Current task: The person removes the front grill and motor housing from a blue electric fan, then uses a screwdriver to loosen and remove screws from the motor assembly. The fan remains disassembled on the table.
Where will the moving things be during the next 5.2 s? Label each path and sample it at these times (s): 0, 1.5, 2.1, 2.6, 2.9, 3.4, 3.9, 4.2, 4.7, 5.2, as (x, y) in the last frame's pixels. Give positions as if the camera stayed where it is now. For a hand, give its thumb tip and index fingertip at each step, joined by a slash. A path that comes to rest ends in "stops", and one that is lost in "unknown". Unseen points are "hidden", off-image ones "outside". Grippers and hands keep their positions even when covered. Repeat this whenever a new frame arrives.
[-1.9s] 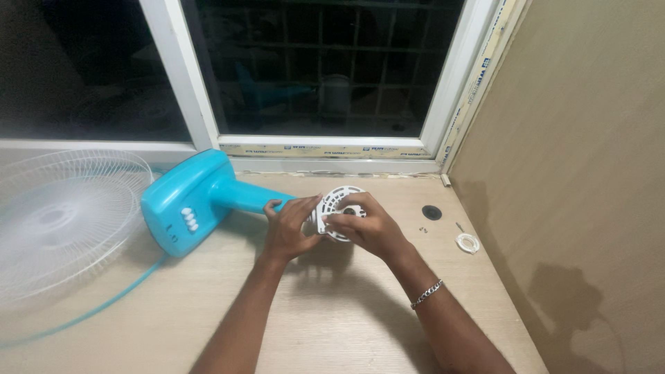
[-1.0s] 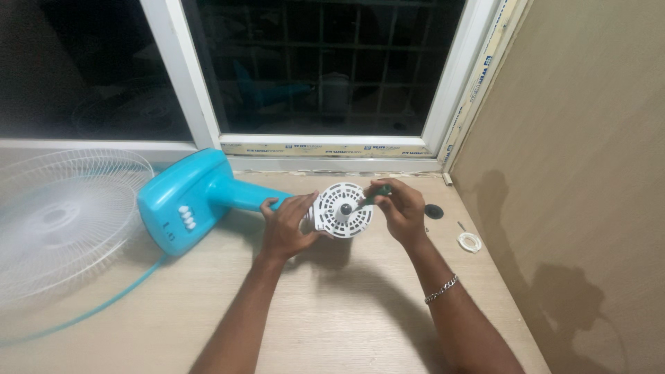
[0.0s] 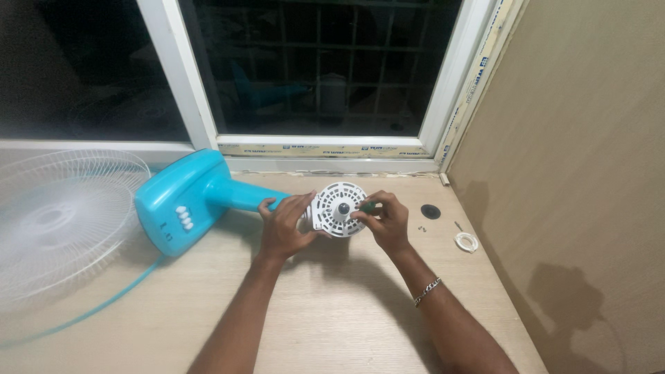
green-handled screwdriver: (366, 208) (349, 211) (344, 213) (343, 213) (344, 210) (346, 206) (349, 202) (347, 204) (345, 208) hidden
left hand: (331, 236)/(315, 193) (330, 235)/(313, 194) (329, 236)/(314, 194) (330, 237)/(315, 194) (329, 236)/(314, 194) (330, 236)/(315, 194) (332, 239)/(321, 190) (347, 254)/(344, 184) (345, 246)/(342, 185) (344, 244)/(342, 181)
right hand: (354, 213)/(368, 199) (338, 220)/(346, 209) (337, 225)/(341, 219) (338, 226)/(340, 219) (340, 223)/(335, 213) (341, 224)/(336, 214) (343, 212)/(342, 193) (341, 220)/(339, 209) (346, 219)/(348, 203) (343, 213)/(344, 200)

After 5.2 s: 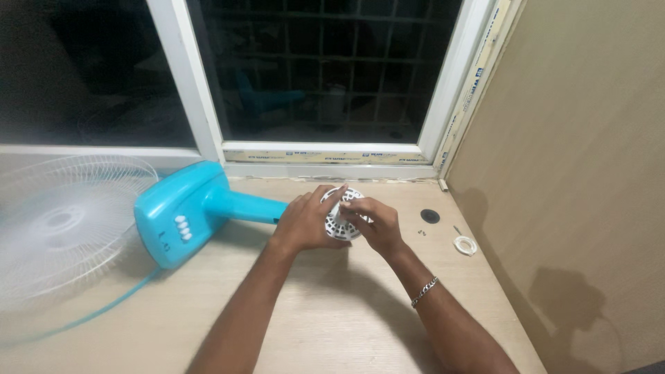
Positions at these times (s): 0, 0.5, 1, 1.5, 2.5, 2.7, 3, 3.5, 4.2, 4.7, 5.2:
green-handled screwdriver: hidden hidden hidden hidden (338, 215) (372, 197) (393, 211) hidden hidden (381, 206) (367, 208)
left hand: (347, 248)/(345, 187) (345, 249)/(343, 191) (340, 254)/(340, 194) (338, 255)/(339, 193) (341, 253)/(340, 192) (344, 253)/(339, 192) (342, 255)/(338, 187) (343, 250)/(336, 187) (343, 247)/(337, 184) (340, 250)/(324, 183) (337, 249)/(326, 190)
right hand: (345, 218)/(347, 205) (342, 219)/(344, 208) (340, 222)/(339, 209) (337, 223)/(336, 214) (339, 223)/(332, 205) (373, 197)/(369, 185) (418, 185)/(402, 204) (363, 194)/(361, 217) (355, 199)/(353, 221) (403, 167)/(398, 187) (348, 209)/(357, 204)

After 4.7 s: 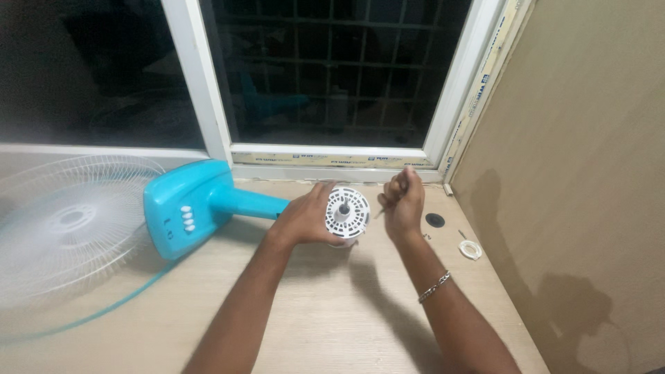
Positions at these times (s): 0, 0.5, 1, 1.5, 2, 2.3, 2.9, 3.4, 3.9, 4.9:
green-handled screwdriver: (386, 208) (372, 210) (379, 208) (373, 205) (351, 205) (352, 199) (353, 195) (359, 193) (351, 207) (349, 208)
left hand: (345, 251)/(330, 185) (342, 250)/(332, 192) (347, 250)/(332, 185) (348, 243)/(323, 191) (350, 245)/(324, 201) stops
right hand: (408, 170)/(403, 189) (353, 211)/(362, 206) (366, 200)/(366, 199) (392, 187)/(378, 194) (354, 195)/(352, 198) (352, 190)/(356, 196) (351, 189)/(354, 191) (363, 186)/(358, 193) (343, 209)/(341, 207) (340, 215)/(343, 204)

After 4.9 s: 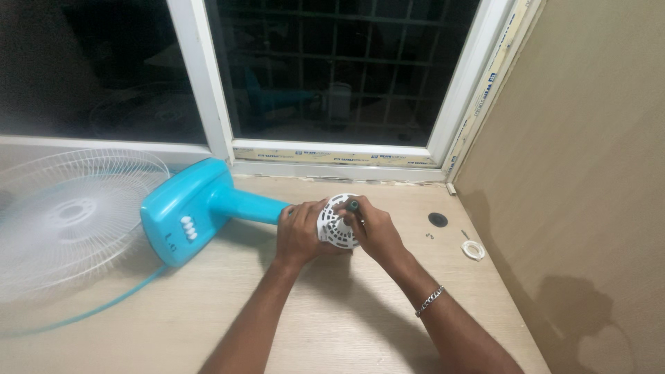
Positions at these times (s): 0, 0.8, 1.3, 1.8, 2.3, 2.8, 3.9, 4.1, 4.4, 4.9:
green-handled screwdriver: (352, 208) (352, 208) (338, 211) (342, 216) hidden hidden hidden hidden hidden hidden
right hand: (343, 214)/(346, 203) (342, 213)/(345, 201) (333, 221)/(329, 203) (337, 224)/(334, 212) (337, 228)/(334, 218) (334, 235)/(329, 224) (332, 227)/(329, 216) (329, 229)/(329, 219) (331, 231)/(331, 220) (334, 234)/(334, 222)

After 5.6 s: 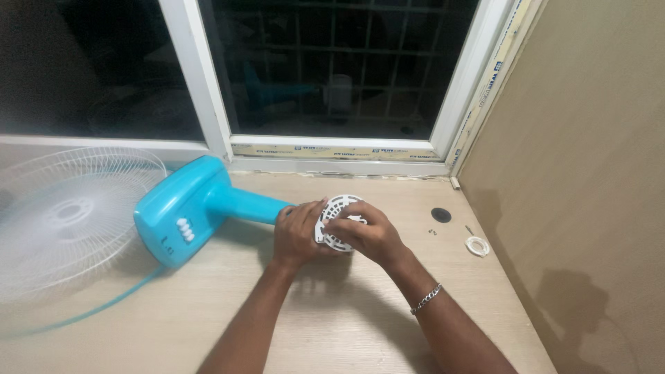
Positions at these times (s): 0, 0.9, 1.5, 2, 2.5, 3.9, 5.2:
green-handled screwdriver: hidden hidden (384, 198) (345, 222) (343, 221) (426, 198) (444, 222)
right hand: (329, 233)/(328, 224) (332, 231)/(332, 221) (377, 200)/(378, 186) (334, 232)/(337, 214) (334, 228)/(336, 216) (404, 201)/(409, 198) (432, 222)/(434, 222)

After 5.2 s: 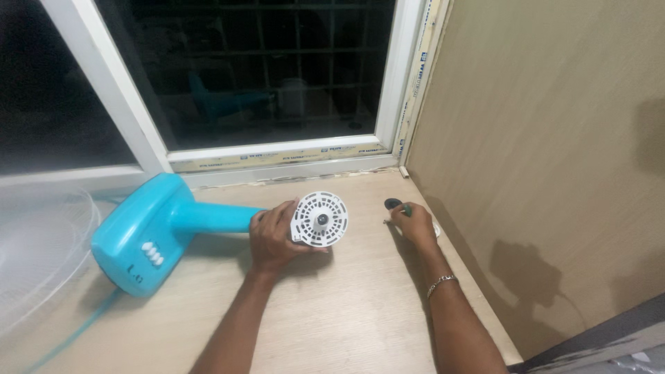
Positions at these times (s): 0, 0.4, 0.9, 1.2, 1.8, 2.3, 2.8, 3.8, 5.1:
blue electric fan body with white motor housing: (211, 218) (215, 217) (218, 212) (222, 203) (220, 202) (218, 203) (220, 204) (217, 206) (214, 205)
green-handled screwdriver: (405, 211) (361, 226) (351, 225) (350, 222) (336, 235) (334, 235) (334, 233) (330, 201) hidden
left hand: (329, 252)/(298, 204) (327, 258)/(296, 204) (321, 253)/(304, 211) (319, 248)/(309, 221) (318, 254)/(311, 223) (319, 253)/(308, 219) (320, 248)/(307, 219) (320, 247)/(308, 222) (313, 239)/(304, 223)
right hand: (394, 213)/(396, 213) (340, 249)/(343, 202) (331, 244)/(339, 203) (326, 238)/(343, 196) (315, 246)/(321, 220) (313, 238)/(322, 215) (313, 238)/(320, 218) (350, 172)/(337, 187) (301, 255)/(314, 262)

